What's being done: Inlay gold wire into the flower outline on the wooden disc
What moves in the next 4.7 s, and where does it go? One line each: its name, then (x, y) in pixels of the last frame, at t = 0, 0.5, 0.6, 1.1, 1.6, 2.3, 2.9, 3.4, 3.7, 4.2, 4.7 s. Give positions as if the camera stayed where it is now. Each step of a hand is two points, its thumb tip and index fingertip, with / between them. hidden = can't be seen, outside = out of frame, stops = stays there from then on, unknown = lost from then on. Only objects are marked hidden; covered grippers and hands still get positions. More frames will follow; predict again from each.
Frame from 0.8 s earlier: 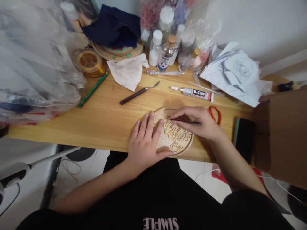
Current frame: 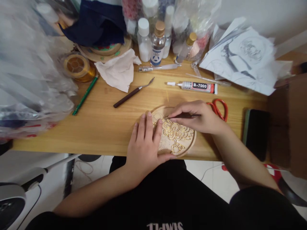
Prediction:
black tweezers: (183, 116) (182, 121) (182, 122) (182, 128) (183, 124) (183, 127) (188, 122) (188, 121) (188, 122) (189, 121) (191, 123)
strand of gold wire: (167, 102) (172, 101) (171, 102) (175, 105) (175, 105) (175, 104) (178, 100) (177, 100) (177, 101) (178, 99) (178, 97)
right hand: (171, 122)/(170, 120) (169, 121)/(169, 124) (169, 122)/(168, 125) (170, 125)/(166, 126) (170, 125)/(169, 124) (172, 126)/(169, 126) (175, 122)/(173, 121) stops

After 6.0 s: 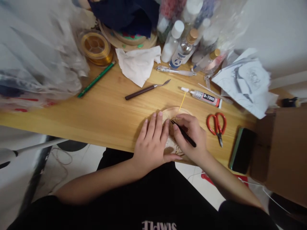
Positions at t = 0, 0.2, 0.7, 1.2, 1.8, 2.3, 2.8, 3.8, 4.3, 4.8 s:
black tweezers: (184, 134) (180, 134) (185, 133) (205, 122) (190, 133) (187, 134) (189, 133) (187, 133) (187, 135) (190, 133)
left hand: (185, 160)/(168, 120) (185, 159)/(167, 120) (181, 155)/(167, 120) (180, 155)/(168, 120) (180, 153)/(169, 120) (180, 153)/(168, 120) (180, 152)/(169, 121) stops
right hand: (174, 128)/(176, 117) (172, 127)/(175, 115) (175, 125)/(181, 114) (193, 115)/(190, 111) (181, 129)/(179, 126) (178, 128)/(177, 124) (178, 128)/(180, 124) (178, 130)/(180, 123) (178, 130)/(180, 123) (180, 129)/(184, 122)

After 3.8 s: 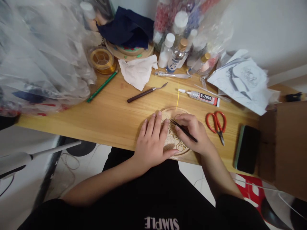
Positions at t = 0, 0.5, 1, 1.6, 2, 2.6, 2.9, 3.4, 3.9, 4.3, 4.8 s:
black tweezers: (185, 130) (184, 131) (188, 130) (206, 129) (195, 128) (191, 126) (192, 125) (192, 125) (192, 125) (193, 125) (195, 125)
strand of gold wire: (177, 102) (177, 102) (178, 102) (185, 102) (188, 103) stops
left hand: (179, 149)/(167, 120) (178, 148)/(167, 120) (179, 148)/(167, 120) (174, 149)/(170, 121) (173, 149)/(170, 121) stops
right hand: (176, 128)/(177, 121) (176, 128)/(176, 120) (179, 127)/(181, 120) (191, 127)/(188, 121) (182, 129)/(179, 124) (179, 127)/(177, 124) (179, 126)/(178, 124) (179, 127)/(177, 124) (179, 126)/(177, 125) (180, 125)/(179, 124) (181, 126)/(180, 125)

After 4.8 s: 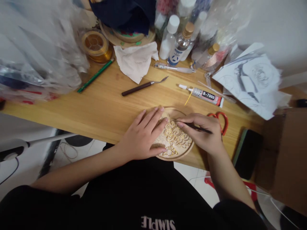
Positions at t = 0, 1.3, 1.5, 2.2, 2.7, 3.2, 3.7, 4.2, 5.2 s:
black tweezers: (193, 126) (190, 126) (191, 126) (202, 126) (200, 119) (203, 123) (209, 133) (222, 123) (223, 123)
left hand: (166, 148)/(167, 120) (166, 147)/(167, 120) (166, 148)/(167, 120) (166, 148)/(167, 120) (165, 149)/(167, 119) (161, 129)/(166, 117) (184, 126)/(179, 132) (191, 135)/(178, 134) (92, 139)/(89, 135)
right hand: (178, 125)/(177, 124) (175, 126)/(175, 126) (175, 127)/(176, 128) (183, 125)/(185, 124) (183, 117)/(185, 116) (184, 123)/(185, 118) (189, 136)/(192, 129) (207, 123)/(205, 117) (213, 122)/(206, 116)

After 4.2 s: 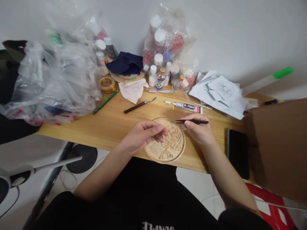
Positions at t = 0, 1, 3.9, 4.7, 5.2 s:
round wooden disc with flower design: (165, 141) (165, 141) (165, 141) (167, 139) (168, 134)
left hand: (167, 128)/(164, 132) (97, 156)/(94, 153) (86, 148)/(83, 146) (162, 150)/(157, 125) (160, 152)/(154, 129)
right hand: (183, 123)/(182, 120) (187, 121)/(185, 119) (184, 120)/(184, 119) (179, 119)/(179, 119) (178, 119)/(178, 119)

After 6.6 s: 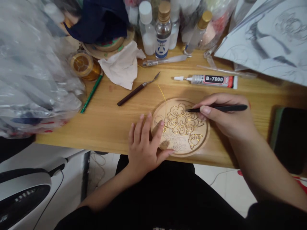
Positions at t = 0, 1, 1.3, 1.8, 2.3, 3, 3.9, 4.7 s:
round wooden disc with flower design: (180, 127) (180, 130) (178, 136) (176, 137) (176, 137) (178, 136) (178, 136) (172, 135)
black tweezers: (217, 109) (214, 109) (210, 114) (183, 128) (183, 123) (184, 125) (180, 122) (176, 135)
strand of gold wire: (165, 99) (165, 99) (165, 99) (157, 99) (159, 100) (159, 99) (155, 95) (160, 90)
left hand: (174, 150)/(163, 122) (182, 163)/(165, 122) (181, 169)/(164, 127) (181, 170)/(164, 128) (181, 170)/(164, 129) (180, 166)/(166, 131) (179, 166)/(167, 133) (177, 164)/(167, 133)
right hand: (196, 108)/(197, 108) (195, 110)/(195, 110) (190, 119)/(190, 115) (171, 132)/(164, 128) (171, 129)/(166, 127) (171, 129)/(167, 129) (169, 130)/(163, 132) (168, 133)/(164, 134)

